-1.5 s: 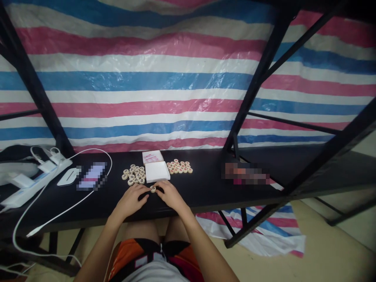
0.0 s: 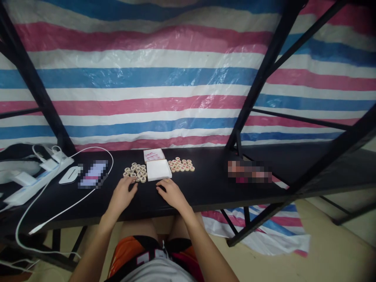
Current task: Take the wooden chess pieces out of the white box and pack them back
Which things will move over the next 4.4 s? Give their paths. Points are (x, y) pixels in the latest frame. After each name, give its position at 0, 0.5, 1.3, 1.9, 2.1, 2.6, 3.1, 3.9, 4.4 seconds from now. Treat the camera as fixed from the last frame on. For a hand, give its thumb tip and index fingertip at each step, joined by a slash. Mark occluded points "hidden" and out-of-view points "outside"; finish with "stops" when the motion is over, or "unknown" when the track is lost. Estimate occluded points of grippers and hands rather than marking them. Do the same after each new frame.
round wooden chess piece: hidden hidden hidden hidden hidden hidden hidden (188, 170) (170, 173)
left hand: (136, 183)/(138, 180) (151, 189)/(153, 188) (150, 190)/(153, 185) (151, 191)/(154, 188) (151, 191)/(154, 188) (151, 191)/(153, 189) (150, 190)/(154, 183) (155, 186)/(158, 178) (156, 186)/(158, 178)
right hand: (158, 187)/(155, 186) (159, 187)/(156, 186) (194, 174)/(192, 168) (192, 172)/(192, 172) (192, 172)/(193, 173) (192, 173)/(193, 173) (192, 173)/(193, 173) (187, 172)/(187, 172) (172, 174)/(169, 174)

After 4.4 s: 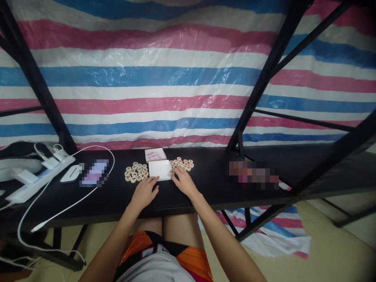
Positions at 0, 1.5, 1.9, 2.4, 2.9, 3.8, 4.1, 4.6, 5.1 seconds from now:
round wooden chess piece: hidden hidden hidden (183, 170) (164, 178) stops
round wooden chess piece: hidden hidden hidden hidden hidden hidden hidden (184, 169) (158, 178)
right hand: (174, 174)/(170, 173) (186, 174)/(183, 170) (184, 175)/(182, 168) (183, 172)/(182, 172) (164, 177)/(164, 179) (181, 175)/(180, 169) (183, 174)/(183, 168) (185, 173)/(182, 172) (160, 176)/(157, 177)

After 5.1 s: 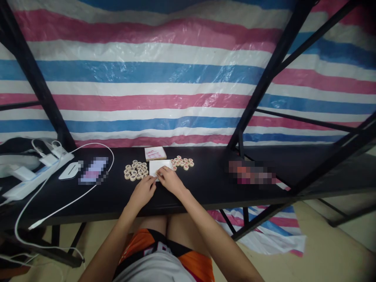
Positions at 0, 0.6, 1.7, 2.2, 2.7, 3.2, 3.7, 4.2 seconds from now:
round wooden chess piece: hidden hidden (167, 167) (155, 177) (159, 178) stops
round wooden chess piece: hidden hidden hidden hidden (176, 167) (173, 167) (169, 172) (168, 173)
right hand: (159, 175)/(157, 176) (167, 173)/(163, 171) (167, 170)/(166, 168) (155, 179)/(154, 180) (180, 171)/(174, 166) (173, 168)/(171, 168) (168, 171)/(168, 174) (166, 174)/(166, 176)

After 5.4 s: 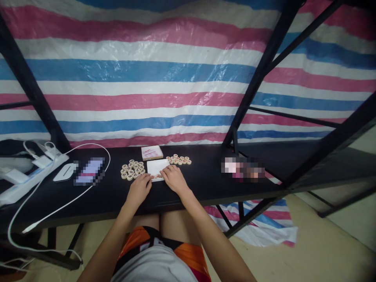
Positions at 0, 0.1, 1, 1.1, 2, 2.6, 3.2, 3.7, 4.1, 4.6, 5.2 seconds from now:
round wooden chess piece: hidden hidden (180, 164) (180, 164) (165, 168) (162, 171) stops
round wooden chess piece: hidden hidden hidden hidden (189, 162) (189, 162) (189, 162) (189, 162) (158, 167) (156, 172) (158, 172)
right hand: (161, 172)/(163, 173) (161, 171)/(163, 173) (179, 169)/(179, 166) (179, 169)/(179, 166) (165, 171)/(164, 170) (162, 172)/(160, 172) (160, 172)/(161, 174) (189, 164)/(190, 164) (158, 167)/(159, 166) (158, 169)/(158, 170) (185, 164)/(183, 161)

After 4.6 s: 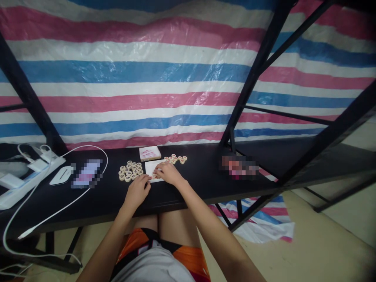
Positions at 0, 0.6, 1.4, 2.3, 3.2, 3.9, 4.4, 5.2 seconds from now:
round wooden chess piece: hidden (182, 162) (151, 173) stops
left hand: (149, 182)/(152, 179) (149, 182)/(152, 179) (149, 182)/(153, 179) (149, 183)/(153, 179) (147, 183)/(152, 179) (131, 179)/(133, 174) (129, 182)/(130, 176) (136, 187)/(139, 186)
right hand: (156, 169)/(157, 171) (183, 164)/(182, 161) (151, 174)/(149, 174) (157, 169)/(153, 169) (175, 168)/(172, 166) (172, 166)/(169, 164) (175, 173)/(172, 171) (177, 160)/(173, 157)

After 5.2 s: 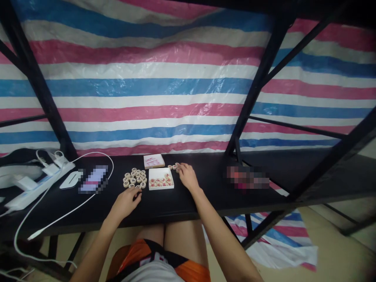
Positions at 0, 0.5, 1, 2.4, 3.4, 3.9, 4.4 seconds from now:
round wooden chess piece: (190, 168) (190, 168) (159, 174) hidden hidden hidden hidden
round wooden chess piece: hidden (184, 167) (184, 167) (184, 167) (184, 167) (181, 170) (172, 168)
left hand: (140, 194)/(143, 193) (156, 190)/(159, 186) (155, 192)/(160, 188) (156, 192)/(160, 190) (150, 193)/(155, 196) (156, 192)/(158, 191) (155, 192)/(159, 191)
right hand: (181, 169)/(177, 165) (192, 172)/(190, 169) (159, 176)/(157, 175) (165, 174)/(162, 173) (146, 178)/(146, 178) (178, 174)/(178, 171) (171, 170)/(171, 170)

